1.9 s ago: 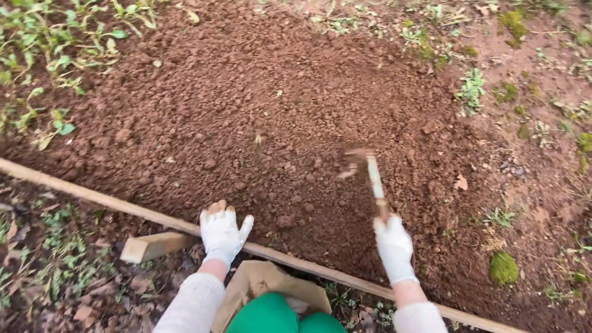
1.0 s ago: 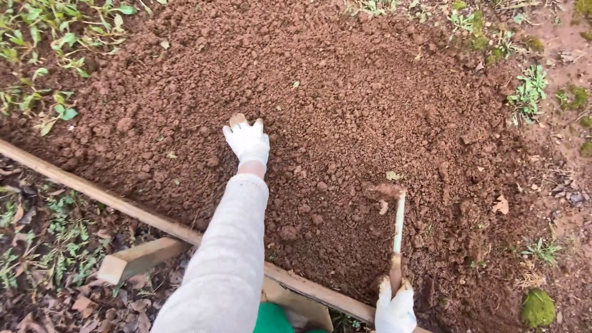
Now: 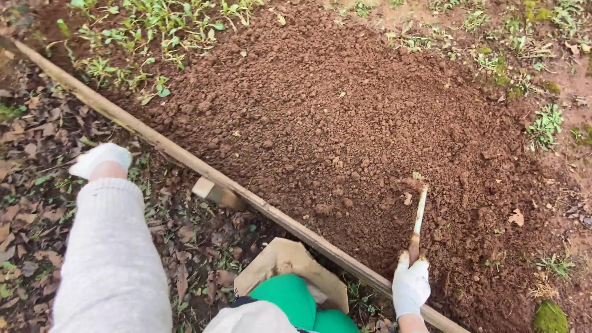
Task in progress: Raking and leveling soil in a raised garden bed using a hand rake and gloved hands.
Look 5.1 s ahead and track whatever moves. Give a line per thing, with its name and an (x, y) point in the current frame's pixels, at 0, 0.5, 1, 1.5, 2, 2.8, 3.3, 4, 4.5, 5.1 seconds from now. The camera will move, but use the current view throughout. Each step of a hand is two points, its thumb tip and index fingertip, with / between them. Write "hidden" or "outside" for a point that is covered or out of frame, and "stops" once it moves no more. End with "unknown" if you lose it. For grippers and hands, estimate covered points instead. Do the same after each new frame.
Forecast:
hand rake with pale shaft and brown handle: (419, 216) (417, 216) (415, 214) (415, 215) (415, 214) (416, 213) (415, 214) (430, 224) (362, 153) (352, 188)
left hand: (127, 154)/(106, 159) (229, 164)/(208, 170) (223, 164)/(208, 174) (225, 162)/(205, 174) (225, 158)/(202, 172) (226, 159)/(203, 175) (226, 160)/(201, 175) (216, 183)/(227, 174) (239, 163)/(220, 172) (238, 160)/(219, 168)
right hand: (405, 253)/(419, 259) (397, 252)/(418, 257) (398, 251)/(417, 257) (403, 249)/(412, 257) (404, 248)/(414, 256) (404, 249)/(414, 257) (404, 248)/(415, 256) (436, 270)/(452, 270) (374, 182)/(386, 177) (367, 222)/(381, 217)

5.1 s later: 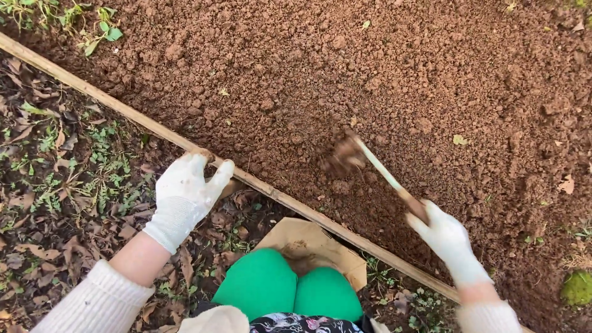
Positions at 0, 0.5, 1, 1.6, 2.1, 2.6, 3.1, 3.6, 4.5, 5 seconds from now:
hand rake with pale shaft and brown handle: (381, 169) (300, 161) (309, 149) (393, 209) (481, 237) (433, 202) (535, 199) (506, 208) (464, 192) (488, 267)
left hand: (234, 158)/(208, 162) (228, 159)/(206, 155) (231, 157)/(207, 157) (220, 160)/(203, 154) (305, 186)/(285, 193) (368, 202)/(377, 202) (495, 195)/(477, 182) (489, 198)/(452, 182) (447, 180)/(418, 164) (441, 237)/(446, 235)
right hand: (404, 217)/(417, 205) (334, 195)/(341, 179) (344, 188)/(349, 165) (431, 258)/(434, 232) (436, 253)/(430, 255) (499, 283)/(502, 294) (511, 295)/(520, 305) (521, 288)/(545, 302) (515, 298)/(533, 304) (518, 304)/(543, 309)

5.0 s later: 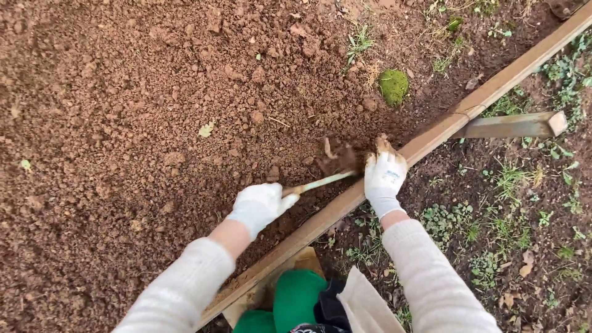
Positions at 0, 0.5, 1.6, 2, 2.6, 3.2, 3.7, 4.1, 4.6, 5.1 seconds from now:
hand rake with pale shaft and brown handle: (320, 182) (209, 257) (229, 242) (254, 184) (178, 137) (209, 35) (253, 69) (215, 96) (156, 48) (180, 54)
left hand: (275, 213)/(279, 201) (174, 279)/(151, 290) (200, 264)/(181, 275) (236, 212)/(219, 227) (167, 166)/(171, 195) (206, 51)/(214, 93) (238, 114)/(240, 95) (202, 131)/(206, 160) (162, 108)/(156, 81) (171, 85)/(180, 121)
right hand: (371, 156)/(381, 143) (369, 154)/(378, 142) (369, 156)/(378, 147) (368, 157)/(377, 157) (367, 155)/(377, 150) (365, 154)/(375, 142) (361, 154)/(372, 148) stops

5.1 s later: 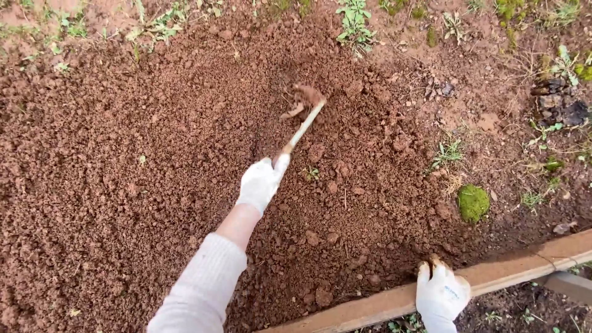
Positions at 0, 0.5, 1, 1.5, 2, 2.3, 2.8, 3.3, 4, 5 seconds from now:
hand rake with pale shaft and brown handle: (303, 127) (320, 134) (110, 242) outside outside outside outside outside outside outside
left hand: (287, 149)/(277, 175) (304, 166)/(295, 175) (100, 307)/(93, 316) outside outside outside outside outside outside outside
right hand: (423, 261)/(436, 259) (423, 263)/(434, 261) (422, 267)/(438, 262) (218, 184)/(241, 170) (219, 196)/(241, 179) (86, 250)/(97, 217) (78, 215)/(93, 188) (8, 323)/outside outside outside/(7, 327)

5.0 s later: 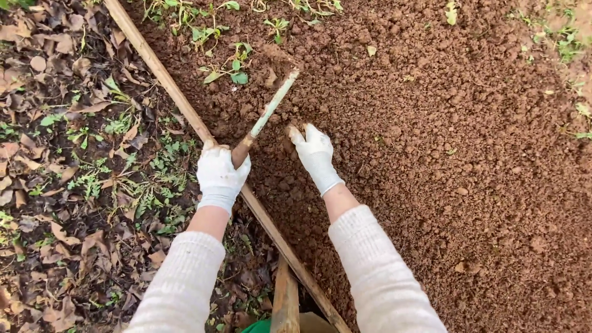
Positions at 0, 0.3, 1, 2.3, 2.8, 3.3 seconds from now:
hand rake with pale shaft and brown handle: (267, 111) (271, 112) (263, 108) hidden hidden (255, 100)
right hand: (295, 127)/(301, 132) (312, 108)/(317, 104) (465, 179)/(476, 173) (524, 212)/(551, 219) (517, 268)/(537, 265) (394, 245)/(393, 259)

